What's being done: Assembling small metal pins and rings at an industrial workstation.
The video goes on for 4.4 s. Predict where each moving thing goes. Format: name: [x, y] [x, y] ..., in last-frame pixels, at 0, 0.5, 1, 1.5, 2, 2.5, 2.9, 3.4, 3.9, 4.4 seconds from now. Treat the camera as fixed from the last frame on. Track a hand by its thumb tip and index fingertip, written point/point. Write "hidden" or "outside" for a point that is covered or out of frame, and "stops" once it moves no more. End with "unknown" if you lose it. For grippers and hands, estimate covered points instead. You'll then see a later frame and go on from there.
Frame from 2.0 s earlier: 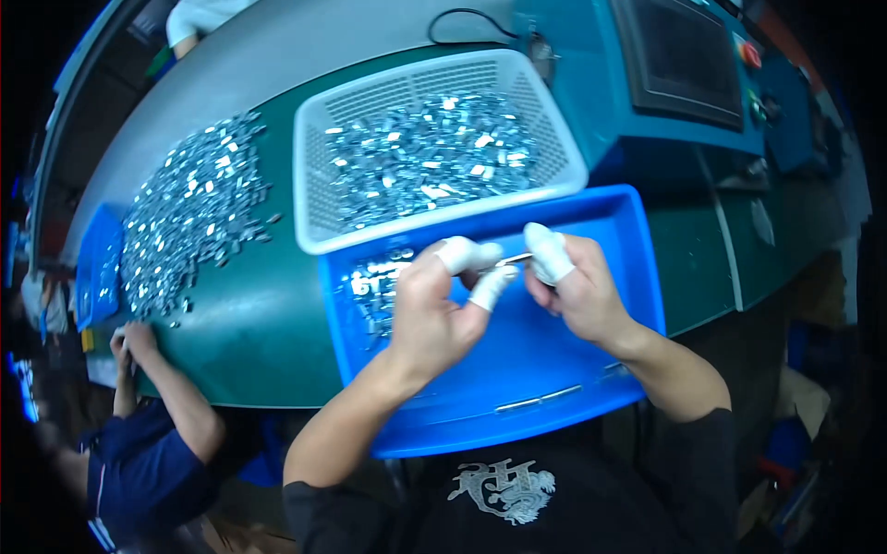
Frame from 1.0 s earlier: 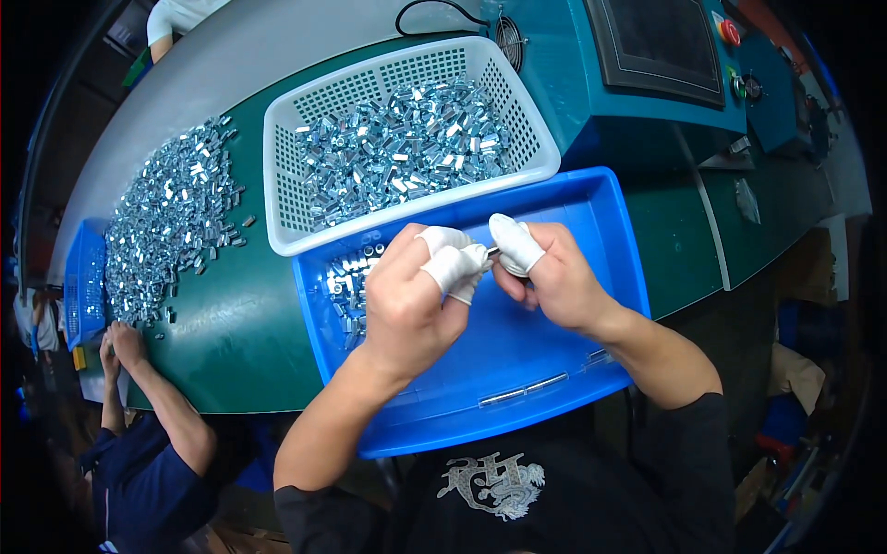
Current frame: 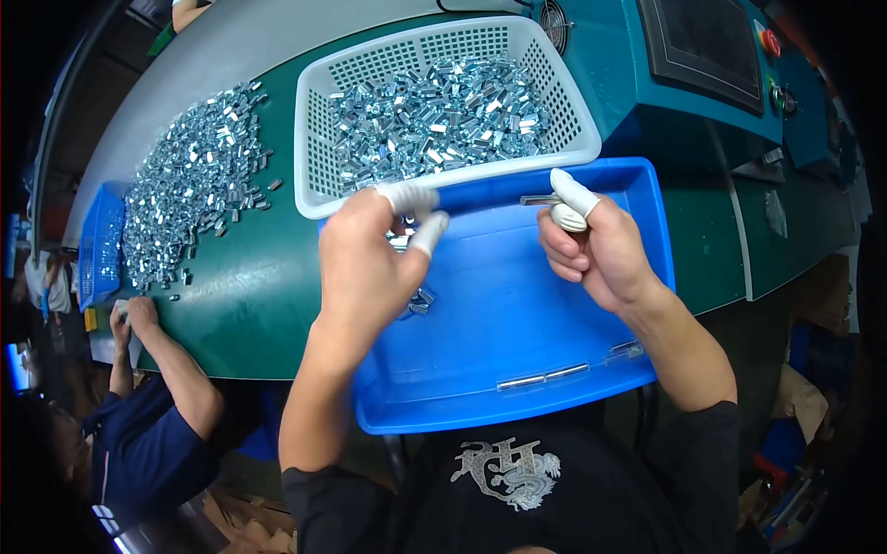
steel pin rod: [539, 199] [535, 208] [517, 225] [522, 226] [537, 203] [550, 182] [540, 199] [519, 220] [509, 236] hidden
small silver hex sleeve: hidden [492, 233] [488, 232] [505, 236] [522, 241] hidden hidden hidden hidden hidden
small silver hex sleeve: hidden hidden hidden hidden hidden hidden hidden [484, 229] [489, 244] [500, 255]
left hand: [431, 218]/[419, 192] [487, 250]/[479, 234] [488, 244]/[485, 227] [491, 247]/[504, 231] [524, 252]/[526, 224] [447, 161]/[427, 105] [423, 300]/[424, 277] [484, 243]/[485, 222] [486, 251]/[485, 234] [502, 258]/[508, 239]
right hand: [565, 170]/[571, 232] [562, 181]/[561, 245] [535, 197]/[549, 258] [535, 191]/[549, 256] [532, 203]/[495, 254] [573, 163]/[579, 217] [568, 172]/[562, 228] [543, 192]/[553, 253] [524, 208]/[537, 266] [520, 205]/[515, 266]

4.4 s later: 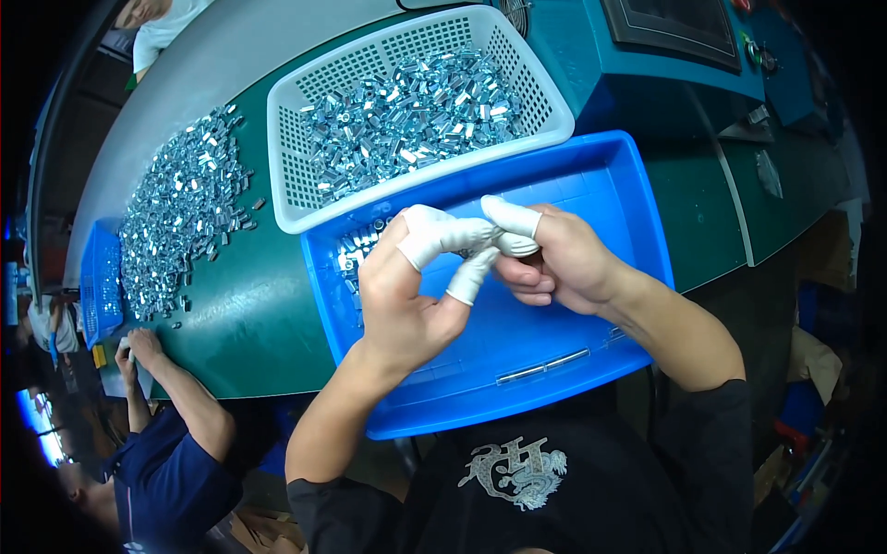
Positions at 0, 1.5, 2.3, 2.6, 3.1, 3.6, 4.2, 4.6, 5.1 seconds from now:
steel pin rod: hidden [504, 208] [495, 229] [503, 212] [516, 186] [503, 208] [500, 211] [494, 220] [490, 234]
small silver hex sleeve: hidden [458, 211] [478, 239] [491, 248] hidden hidden hidden hidden hidden
small silver hex sleeve: hidden hidden hidden hidden hidden [433, 260] [467, 231] [466, 234] [461, 246]
left hand: [482, 250]/[483, 230] [457, 224]/[453, 201] [476, 247]/[479, 229] [497, 255]/[494, 228] [390, 187]/[380, 163] [423, 270]/[423, 250] [465, 246]/[462, 218] [463, 246]/[459, 217] [471, 257]/[470, 235]
right hand: [495, 194]/[497, 257] [528, 175]/[532, 235] [502, 192]/[506, 259] [497, 207]/[460, 263] [540, 154]/[558, 220] [525, 165]/[538, 235] [523, 172]/[533, 234] [513, 183]/[521, 243] [510, 196]/[516, 255]

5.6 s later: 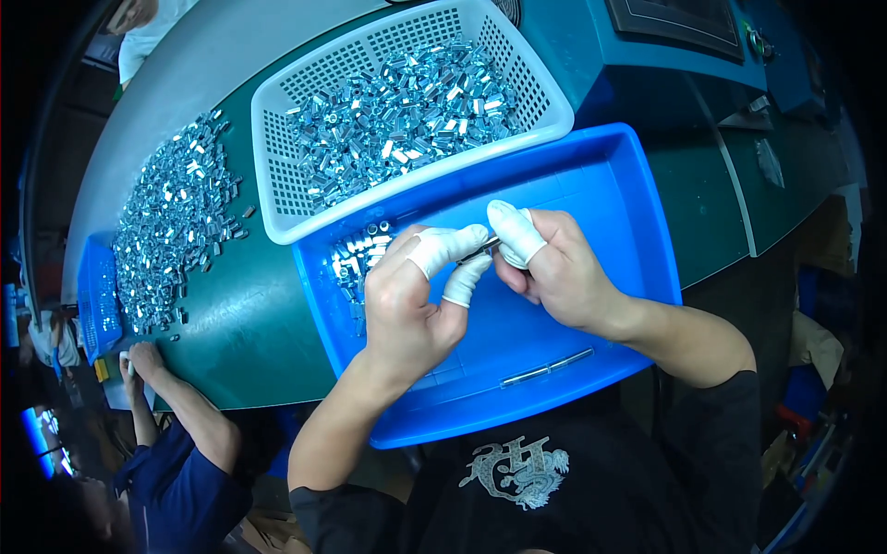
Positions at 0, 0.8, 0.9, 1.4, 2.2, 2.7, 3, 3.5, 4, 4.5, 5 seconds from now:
steel pin rod: [489, 245] [491, 200] [501, 191] [499, 210] [506, 202] [496, 211] [488, 231] [495, 217] [503, 204] [510, 189] [501, 211]
small silver hex sleeve: [470, 256] [396, 178] [387, 168] hidden hidden hidden hidden hidden hidden hidden hidden
small silver hex sleeve: hidden hidden hidden hidden [454, 230] [463, 226] [459, 245] [485, 272] [467, 231] hidden hidden
small silver hex sleeve: hidden hidden hidden hidden hidden hidden hidden hidden hidden [439, 238] [459, 221]
left hand: [479, 260]/[477, 236] [430, 206]/[422, 173] [397, 183]/[386, 151] [393, 304]/[377, 292] [454, 245]/[445, 232] [464, 243]/[462, 214] [466, 252]/[460, 234] [496, 269]/[487, 250] [484, 235]/[481, 212] [451, 248]/[428, 232] [463, 236]/[460, 206]
right hand: [496, 210]/[506, 267] [500, 177]/[532, 242] [523, 158]/[550, 223] [517, 169]/[541, 235] [530, 168]/[536, 229] [522, 176]/[530, 236] [504, 196]/[525, 259] [484, 214]/[461, 279] [501, 184]/[495, 248] [535, 154]/[553, 223] [526, 175]/[531, 239]

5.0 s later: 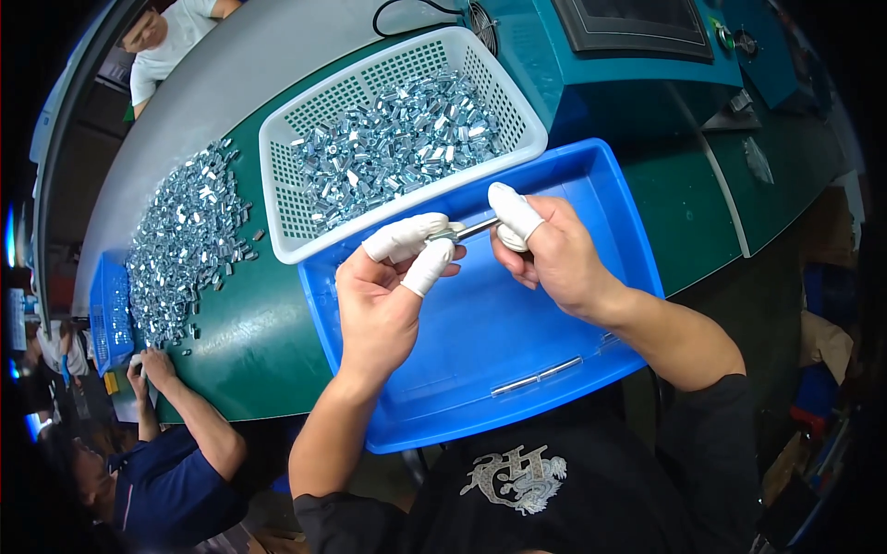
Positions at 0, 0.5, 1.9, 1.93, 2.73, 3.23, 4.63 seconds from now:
steel pin rod: [480, 227] [476, 249] [490, 209] [488, 211] [477, 227] [471, 242] [493, 209]
small silver hex sleeve: [442, 238] [460, 260] hidden hidden hidden hidden hidden
small silver hex sleeve: hidden hidden hidden hidden [421, 249] [443, 254] hidden
left hand: [446, 251]/[443, 225] [459, 265]/[454, 250] [374, 213]/[361, 199] [377, 231]/[366, 224] [418, 258]/[411, 244] [445, 270]/[441, 249] [372, 224]/[358, 222]
right hand: [500, 193]/[509, 251] [484, 213]/[503, 275] [513, 174]/[532, 238] [511, 175]/[530, 239] [496, 193]/[507, 249] [488, 207]/[507, 268] [513, 174]/[533, 238]

